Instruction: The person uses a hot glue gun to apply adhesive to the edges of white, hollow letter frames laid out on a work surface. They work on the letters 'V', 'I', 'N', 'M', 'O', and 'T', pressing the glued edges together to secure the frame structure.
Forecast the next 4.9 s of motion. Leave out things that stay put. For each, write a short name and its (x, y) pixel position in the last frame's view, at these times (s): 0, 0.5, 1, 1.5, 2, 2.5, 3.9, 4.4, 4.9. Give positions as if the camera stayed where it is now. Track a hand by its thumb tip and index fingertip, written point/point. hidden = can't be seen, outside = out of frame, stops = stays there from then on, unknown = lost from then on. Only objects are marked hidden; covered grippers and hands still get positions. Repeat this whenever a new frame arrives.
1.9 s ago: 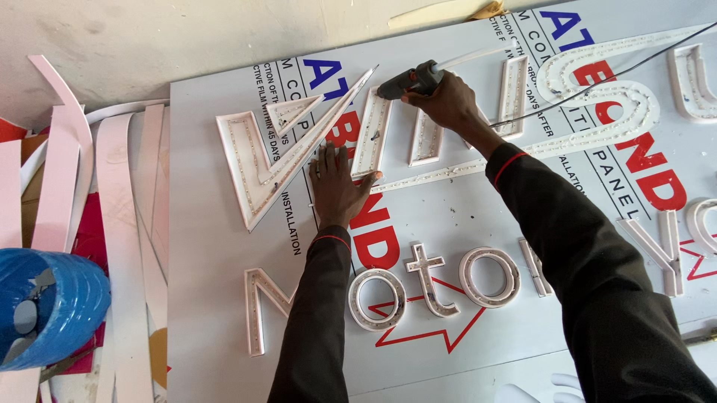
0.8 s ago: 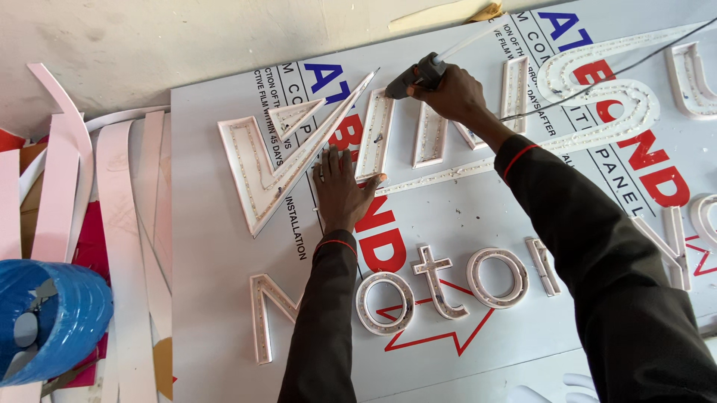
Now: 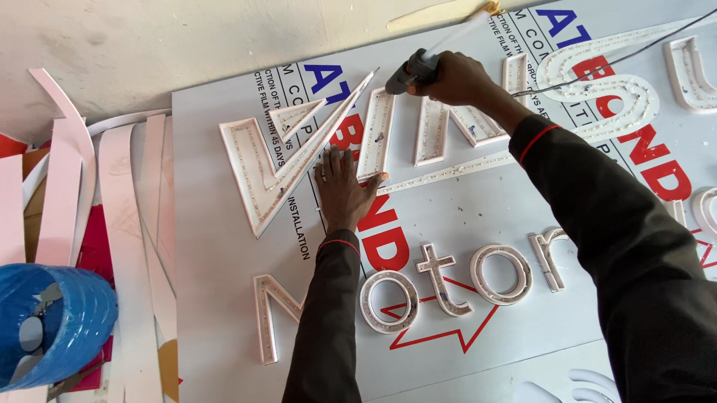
black hot glue gun: (413, 72) (412, 70) (410, 72) (407, 81) (410, 88) (407, 90) (407, 95) (409, 102) (407, 122)
right hand: (410, 91)/(437, 84) (407, 88)/(426, 74) (407, 90)/(427, 75) (410, 105)/(418, 98) (404, 109)/(423, 92) (400, 111)/(419, 96) (401, 113)/(411, 101) (410, 124)/(414, 108) (396, 140)/(413, 123)

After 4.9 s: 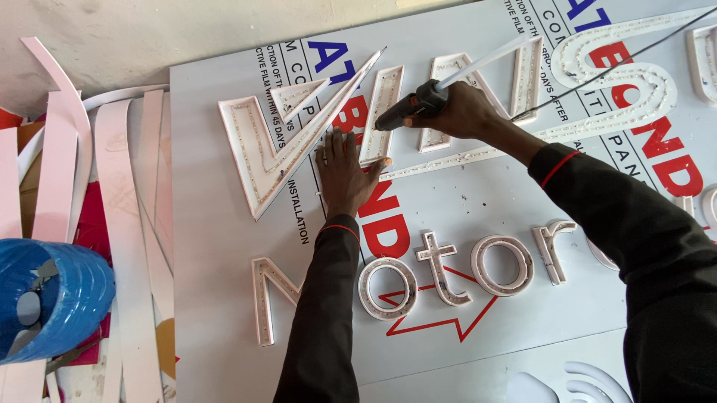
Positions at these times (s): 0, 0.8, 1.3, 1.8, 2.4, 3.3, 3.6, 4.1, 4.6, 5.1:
black hot glue gun: (417, 104) (417, 106) (420, 110) (410, 120) (417, 122) (408, 129) (407, 124) (411, 119) (411, 117) (416, 102)
right hand: (405, 123)/(423, 105) (411, 128)/(426, 110) (413, 130)/(420, 111) (406, 142)/(412, 121) (410, 139)/(422, 125) (404, 151)/(408, 130) (404, 143)/(410, 126) (405, 137)/(426, 123) (414, 131)/(430, 122) (412, 124)/(423, 102)

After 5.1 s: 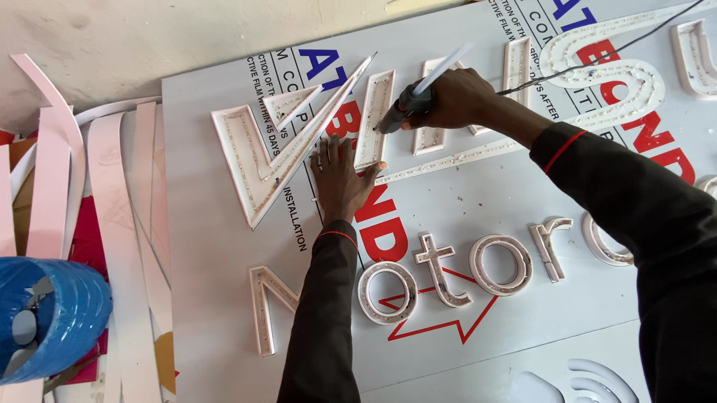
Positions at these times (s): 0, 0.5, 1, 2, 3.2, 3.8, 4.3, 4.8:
black hot glue gun: (408, 106) (401, 109) (416, 81) (424, 145) outside outside outside outside
left hand: (381, 162)/(348, 141) (382, 163)/(348, 140) (383, 162)/(348, 141) (385, 165)/(350, 139) (567, 181)/(558, 176) outside outside (706, 108)/(695, 105)
right hand: (404, 128)/(415, 106) (398, 130)/(418, 111) (428, 101)/(422, 80) (432, 158)/(430, 129) outside outside outside outside

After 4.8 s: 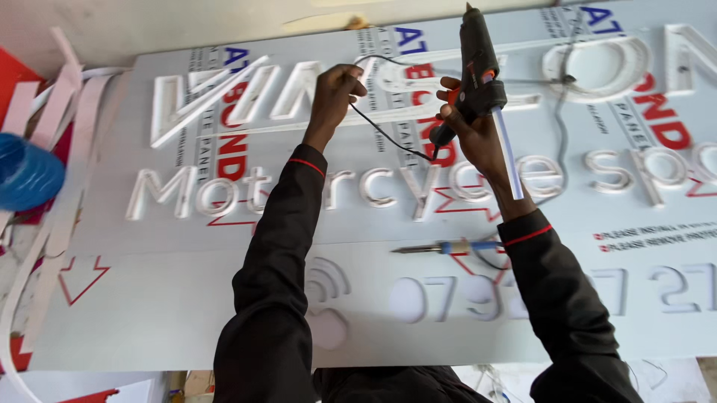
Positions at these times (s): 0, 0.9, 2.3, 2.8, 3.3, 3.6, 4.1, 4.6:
black hot glue gun: (478, 76) (162, 46) (187, 77) (180, 72) (167, 70) (171, 73) (174, 71) (185, 73)
left hand: (357, 74)/(363, 76) (169, 138)/(160, 124) (171, 128)/(162, 114) (174, 127)/(167, 111) (188, 105)/(181, 98) (188, 105)/(180, 96) (187, 105)/(180, 97) (177, 105)/(168, 95)
right hand: (444, 108)/(445, 88) (157, 58)/(168, 60) (185, 93)/(195, 81) (177, 88)/(185, 79) (165, 81)/(170, 80) (165, 82)/(175, 83) (173, 82)/(179, 79) (189, 88)/(194, 81)

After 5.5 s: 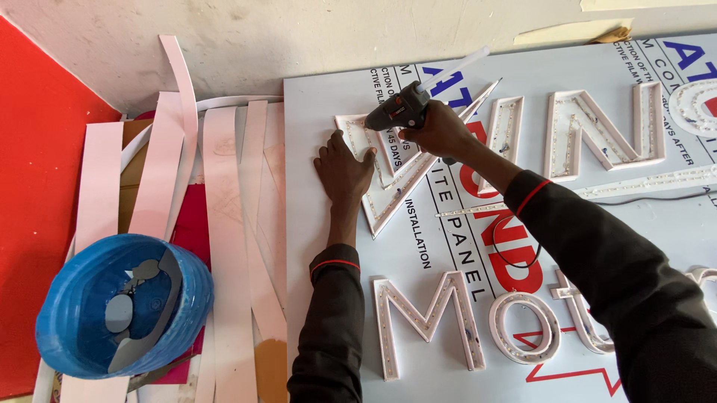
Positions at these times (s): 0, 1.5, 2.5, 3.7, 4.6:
black hot glue gun: (401, 109) (430, 158) (421, 154) (448, 161) (444, 172)
left hand: (372, 153)/(342, 135) (385, 200)/(374, 180) (385, 200)/(376, 180) (383, 200)/(379, 187) (381, 191)/(380, 189)
right hand: (405, 134)/(408, 130) (436, 184)/(435, 177) (431, 177)/(428, 166) (450, 193)/(447, 186) (447, 201)/(450, 189)

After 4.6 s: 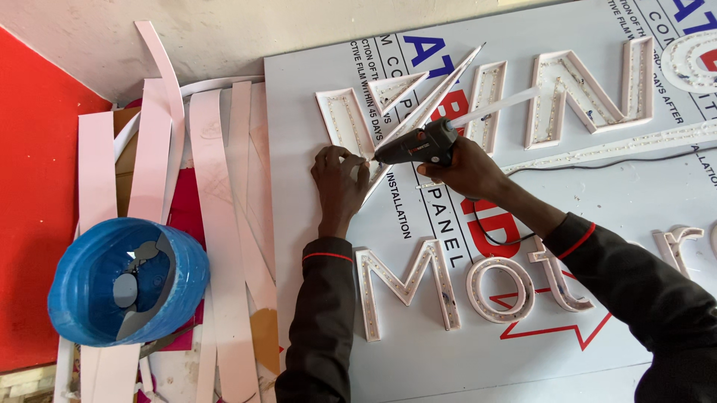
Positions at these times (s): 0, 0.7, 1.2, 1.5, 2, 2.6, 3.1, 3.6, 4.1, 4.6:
black hot glue gun: (421, 144) (417, 151) (421, 147) (409, 142) (399, 146) (413, 141) (405, 147) (383, 128) (365, 103) (388, 132)
left hand: (364, 167)/(364, 164) (363, 167)/(363, 166) (363, 165)/(352, 165) (342, 152)/(337, 157) (342, 150)/(340, 154) (343, 150)/(337, 157) (320, 142)/(322, 151) stops
right hand: (424, 173)/(428, 162) (426, 172)/(428, 164) (425, 171)/(430, 164) (410, 164)/(417, 152) (407, 166)/(412, 160) (412, 171)/(414, 161) (397, 171)/(398, 167) (384, 155)/(388, 156) (367, 132)/(372, 131) (400, 162)/(388, 148)

